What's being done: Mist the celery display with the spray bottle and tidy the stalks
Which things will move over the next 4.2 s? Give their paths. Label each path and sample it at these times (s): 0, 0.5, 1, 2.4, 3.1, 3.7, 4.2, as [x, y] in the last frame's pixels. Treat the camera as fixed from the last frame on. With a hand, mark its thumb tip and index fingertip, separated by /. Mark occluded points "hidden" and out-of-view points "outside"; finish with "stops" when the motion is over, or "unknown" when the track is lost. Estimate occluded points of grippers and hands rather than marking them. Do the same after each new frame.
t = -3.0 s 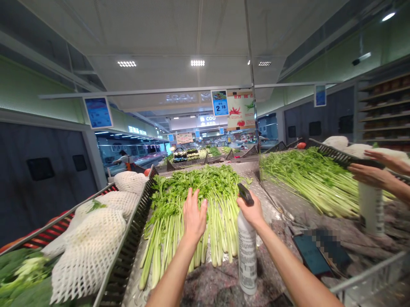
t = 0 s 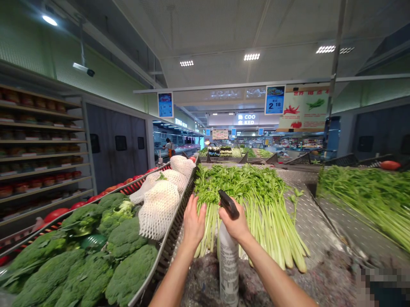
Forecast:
white spray bottle with black trigger head: [228, 251] [245, 245] [270, 245] [309, 253] [317, 260] [299, 251] [276, 247]
left hand: [203, 205]/[198, 196] [211, 206]/[206, 196] [233, 207]/[225, 196] unknown
right hand: [221, 209]/[219, 205] [241, 203]/[239, 199] [261, 203]/[260, 199] [303, 207]/[301, 202] [316, 213]/[314, 210] [294, 210]/[292, 205] [271, 206]/[269, 201]

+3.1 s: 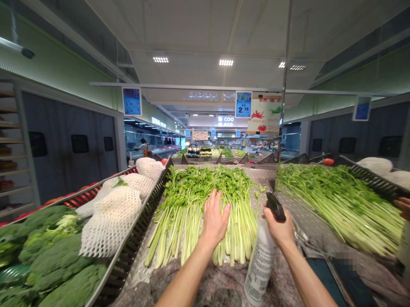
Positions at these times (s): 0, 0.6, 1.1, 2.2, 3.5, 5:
white spray bottle with black trigger head: [265, 252] [249, 247] [228, 246] [194, 259] [237, 247] [255, 249]
left hand: [227, 205]/[221, 193] [212, 206]/[208, 194] [197, 205]/[192, 194] unknown
right hand: [266, 209]/[266, 206] [248, 208]/[247, 204] [227, 206]/[227, 202] [190, 219]/[188, 213] [236, 206]/[236, 201] [256, 211]/[258, 206]

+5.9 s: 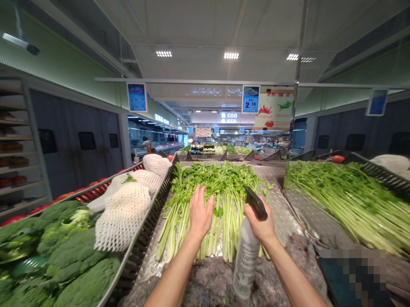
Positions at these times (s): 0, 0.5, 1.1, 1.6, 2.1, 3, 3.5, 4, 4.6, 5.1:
white spray bottle with black trigger head: [248, 246] [232, 243] [218, 249] [226, 247] [242, 247] [258, 246] [257, 247] [253, 248] [229, 251] [209, 250]
left hand: [212, 197]/[205, 186] [200, 197]/[194, 186] [187, 197]/[183, 187] [195, 197]/[190, 186] [210, 197]/[204, 186] [219, 197]/[214, 186] [219, 197]/[213, 186] unknown
right hand: [246, 205]/[246, 201] [227, 207]/[227, 202] [210, 214]/[207, 204] [221, 211]/[220, 204] [243, 208]/[242, 203] [259, 205]/[260, 201] [259, 204]/[260, 201] [251, 205]/[252, 202] [224, 208]/[224, 203] [207, 206]/[207, 201]

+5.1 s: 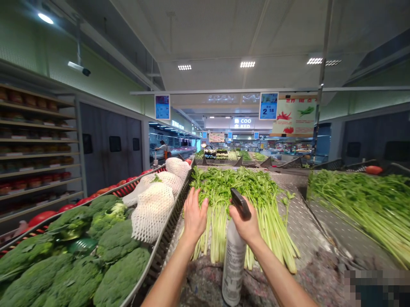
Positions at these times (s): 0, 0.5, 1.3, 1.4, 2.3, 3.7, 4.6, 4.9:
white spray bottle with black trigger head: [235, 249] [215, 254] [210, 244] [209, 245] hidden [204, 250] [221, 250] [225, 250]
left hand: [205, 199]/[200, 189] [193, 199]/[188, 190] [209, 215]/[211, 203] [213, 221]/[213, 202] unknown
right hand: [232, 208]/[231, 203] [211, 213]/[210, 207] [207, 216]/[212, 199] unknown

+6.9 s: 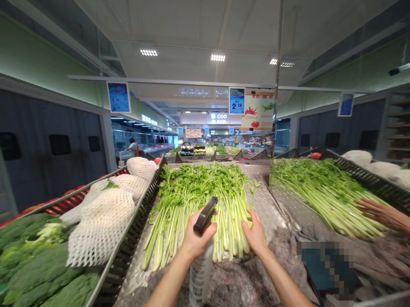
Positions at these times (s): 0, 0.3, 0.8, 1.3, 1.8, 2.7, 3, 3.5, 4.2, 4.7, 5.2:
white spray bottle with black trigger head: [202, 257] [197, 255] [172, 258] [155, 259] [148, 266] [153, 261] [153, 260] [148, 264] [139, 267] [103, 267] [72, 277]
mottled grey felt cloth: [222, 284] [222, 284] [222, 284] [222, 284] [222, 284] [222, 284] [222, 284] [219, 295] [219, 295] [208, 299] [213, 306]
left hand: [216, 224]/[217, 215] [206, 221]/[207, 213] [180, 218]/[181, 209] [160, 219]/[161, 214] [153, 226]/[152, 219] [161, 226]/[160, 219] [159, 226]/[159, 218] [154, 229]/[152, 220] [146, 236]/[146, 225] [117, 236]/[117, 225] [84, 244]/[88, 236]
right hand: [245, 221]/[246, 210] [243, 221]/[243, 210] [235, 221]/[236, 211] [230, 228]/[231, 218] [235, 250]/[236, 237] [231, 260]/[230, 248] [213, 285]/[206, 269] [207, 276]/[201, 255] [215, 298]/[201, 278] [173, 292]/[164, 276] outside

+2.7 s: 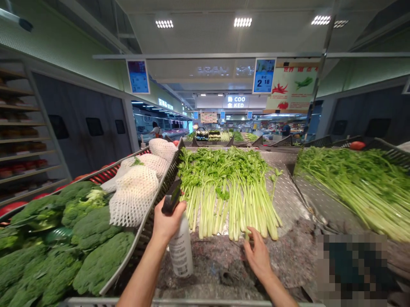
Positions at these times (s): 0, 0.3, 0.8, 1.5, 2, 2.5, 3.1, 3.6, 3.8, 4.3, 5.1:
white spray bottle with black trigger head: [178, 230] [178, 229] [175, 232] [167, 233] [138, 229] [115, 234] [95, 231] [139, 205] [154, 209] [173, 213] [209, 221]
mottled grey felt cloth: [234, 266] [234, 266] [234, 265] [234, 266] [224, 267] [228, 274] [216, 268] [214, 258] [219, 259] [224, 250] [205, 242]
left hand: [184, 201]/[183, 195] [183, 201]/[181, 194] [178, 203]/[176, 195] [172, 208]/[171, 199] [147, 205]/[146, 195] [121, 208]/[124, 202] [104, 205]/[107, 195] [149, 184]/[150, 173] [163, 188]/[162, 186] [179, 189]/[178, 188] [216, 189]/[214, 182]
right hand: [248, 240]/[247, 229] [229, 258]/[223, 243] [223, 249]/[217, 230] [230, 268]/[217, 249] [193, 256]/[185, 243] [182, 296]/[174, 279] [174, 274]/[161, 263] [231, 266]/[220, 248] [261, 266]/[256, 250] [257, 249]/[250, 233] [226, 214]/[221, 199]

